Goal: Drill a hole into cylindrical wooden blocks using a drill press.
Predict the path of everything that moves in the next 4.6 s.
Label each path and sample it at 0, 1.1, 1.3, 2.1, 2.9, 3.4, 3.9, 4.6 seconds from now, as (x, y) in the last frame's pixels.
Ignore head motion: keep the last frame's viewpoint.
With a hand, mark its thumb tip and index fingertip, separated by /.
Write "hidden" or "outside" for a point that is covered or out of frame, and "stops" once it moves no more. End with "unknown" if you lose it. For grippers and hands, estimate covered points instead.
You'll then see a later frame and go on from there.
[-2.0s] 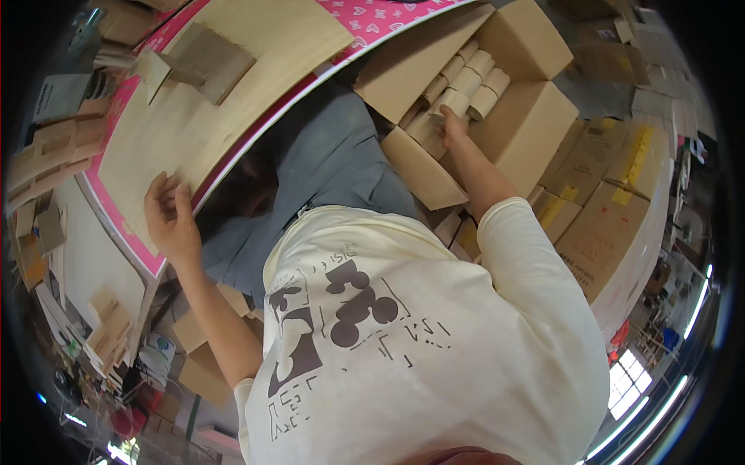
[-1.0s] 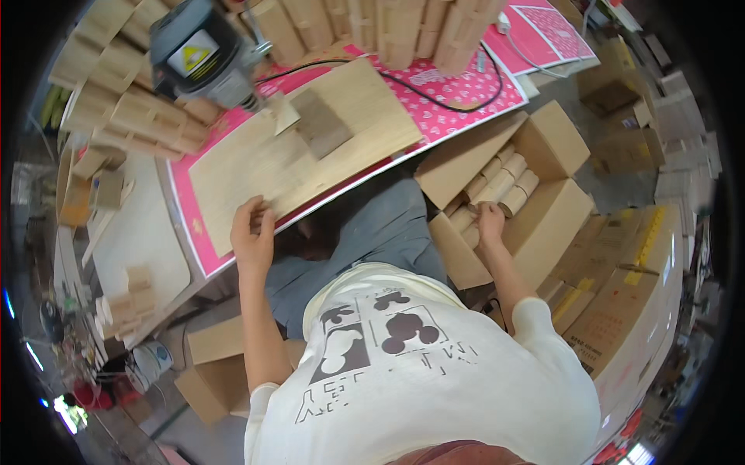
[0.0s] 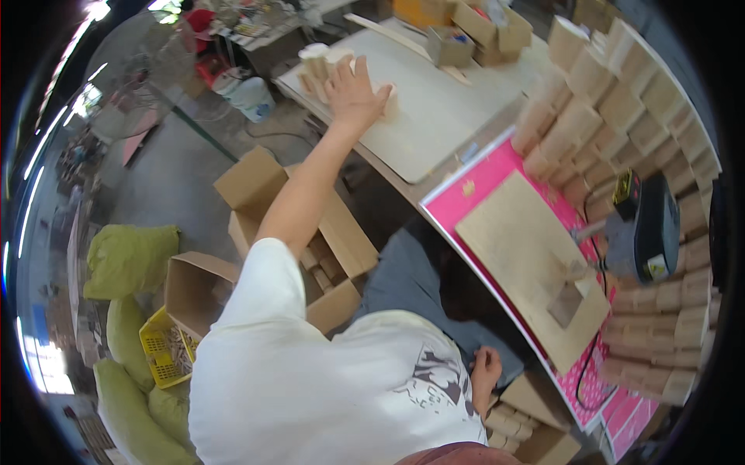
cylindrical wooden block: (382, 100) (508, 195) (508, 197) (510, 226) (549, 253) (553, 256) (558, 259) (559, 261)
left hand: (387, 88)/(368, 59) (517, 224)/(517, 183) (513, 223)/(519, 187) (501, 240)/(510, 198) (535, 274)/(552, 234) (541, 274)/(558, 235) (545, 279)/(563, 239) (548, 280)/(566, 242)
right hand: (481, 351)/(479, 349) (496, 344)/(494, 344) (497, 343)/(495, 343) (477, 348)/(475, 346) (474, 346)/(472, 343) (475, 346)/(472, 343) (578, 336)/(574, 331) (679, 269)/(665, 264)

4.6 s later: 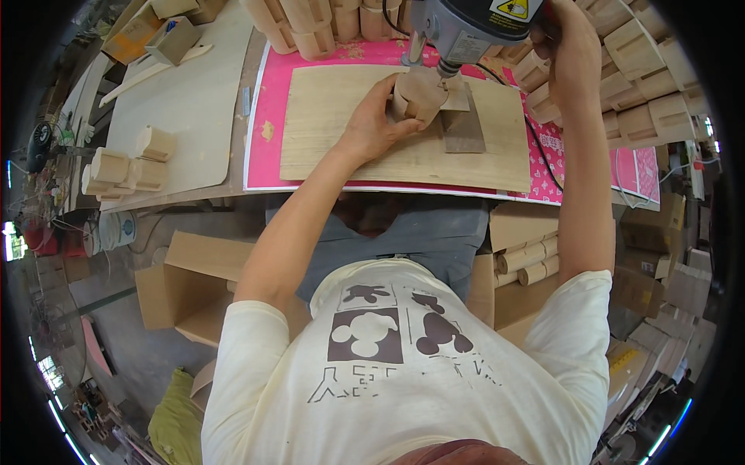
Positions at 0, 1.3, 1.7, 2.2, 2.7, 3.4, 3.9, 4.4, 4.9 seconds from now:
cylindrical wooden block: (418, 98) (415, 97) (407, 98) (388, 113) (401, 97) (411, 96) stops
drill press lever with red knob: (540, 33) (528, 20) hidden hidden hidden hidden (538, 38) (538, 39) hidden
left hand: (423, 125)/(406, 76) (419, 125)/(403, 76) (403, 125)/(386, 82) (380, 149)/(353, 97) (408, 126)/(388, 73) (422, 125)/(401, 72) (425, 127)/(403, 78) (423, 126)/(401, 75) (418, 126)/(397, 77)
right hand: outside/(536, 4) outside (511, 57)/(496, 60) (477, 98)/(476, 93) (476, 99)/(475, 94) (506, 52)/(493, 54) (554, 6)/(533, 8) (557, 41)/(539, 25) (530, 29)/(512, 27)

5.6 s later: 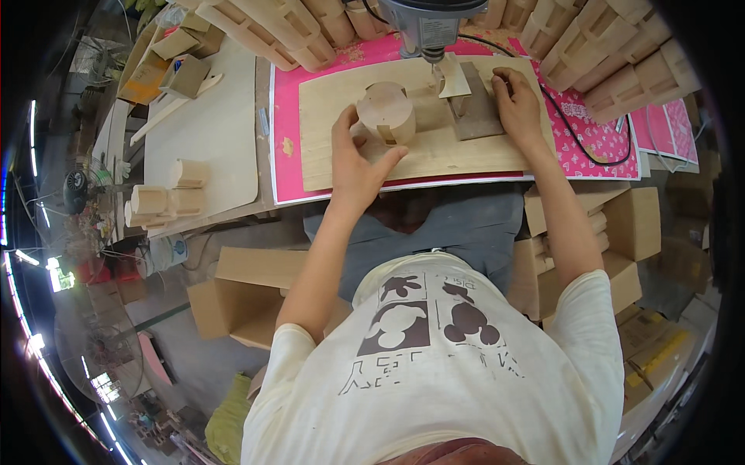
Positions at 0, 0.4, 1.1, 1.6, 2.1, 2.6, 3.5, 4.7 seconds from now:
cylindrical wooden block: (387, 113) (406, 92) (417, 87) (416, 87) (416, 88) (417, 87) (512, 191) (571, 258)
drill press lever with red knob: hidden hidden hidden outside (517, 11) outside outside hidden
left hand: (397, 150)/(357, 111) (418, 120)/(389, 77) (432, 117)/(404, 71) (435, 118)/(406, 71) (434, 117)/(402, 70) (432, 118)/(402, 74) (448, 207)/(439, 150) (395, 163)/(394, 147)
right hand: (495, 79)/(496, 72) (494, 80)/(495, 72) (515, 4)/(498, 6) outside (530, 9)/outside outside (479, 216)/(501, 182) (556, 259)/(571, 259)

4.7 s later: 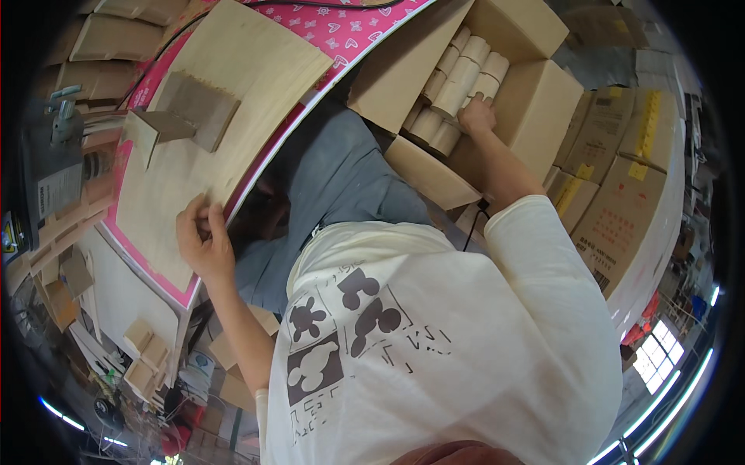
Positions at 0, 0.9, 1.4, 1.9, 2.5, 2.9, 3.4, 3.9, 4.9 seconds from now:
cylindrical wooden block: (471, 107) (462, 123) stops
cylindrical wooden block: (140, 335) (139, 327) (126, 306) (152, 212) (154, 170) (155, 153) (160, 147) stops
left hand: (213, 206)/(200, 196) (136, 314)/(121, 333) (130, 304)/(108, 312) (179, 212)/(125, 192) (195, 163)/(148, 166) (195, 144)/(148, 145) (199, 139)/(150, 137) stops
right hand: (466, 111)/(482, 99) (429, 108)/(428, 106) (433, 118)/(434, 113) (430, 126)/(428, 126) (425, 127)/(425, 125) (424, 128)/(423, 127) (428, 117)/(428, 121) unknown

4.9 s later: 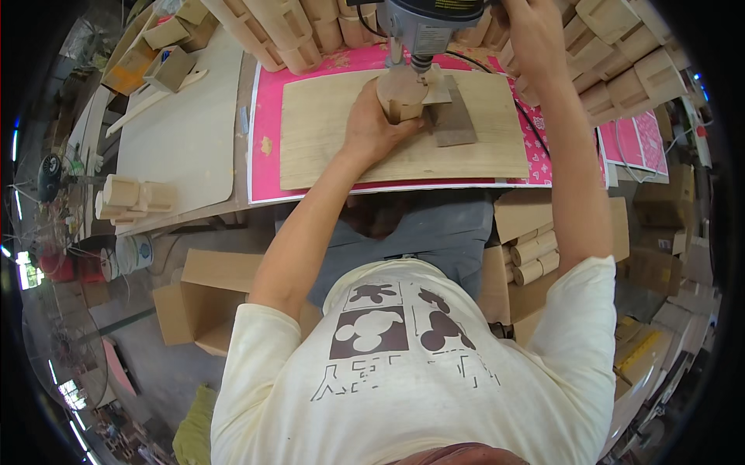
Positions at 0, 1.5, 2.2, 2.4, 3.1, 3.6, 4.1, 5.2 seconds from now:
cylindrical wooden block: (402, 94) (391, 95) (399, 94) (400, 95) (401, 95) (401, 94) (384, 105) (399, 97)
drill press lever with red knob: (498, 9) hidden hidden hidden (513, 33) hidden hidden hidden
left hand: (420, 122)/(393, 80) (414, 122)/(378, 80) (428, 116)/(396, 85) (423, 120)/(393, 84) (421, 121)/(392, 82) (425, 121)/(398, 83) (397, 143)/(354, 102) (414, 125)/(389, 81)
right hand: outside (463, 98)/(461, 92) (463, 98)/(462, 91) (479, 54)/(471, 53) (518, 24)/(497, 19) outside (496, 54)/(481, 53) outside

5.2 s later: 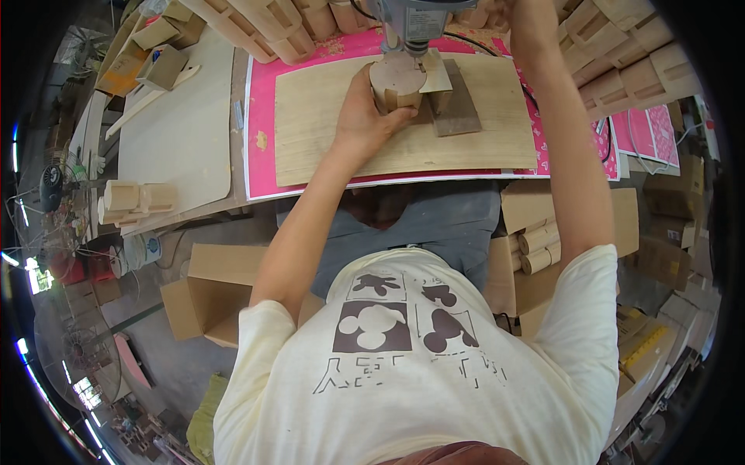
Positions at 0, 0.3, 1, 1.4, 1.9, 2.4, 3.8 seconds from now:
cylindrical wooden block: (397, 84) (399, 82) (399, 82) (397, 84) (369, 163) (540, 247) hidden
left hand: (414, 113)/(387, 67) (415, 112)/(385, 65) (415, 113)/(387, 67) (411, 116)/(381, 71) (372, 187)/(342, 136) (441, 230)/(452, 182) (183, 176)/(153, 192)
right hand: outside outside outside outside (385, 199)/(405, 159) (538, 253)/(530, 252) (532, 238)/(529, 236)

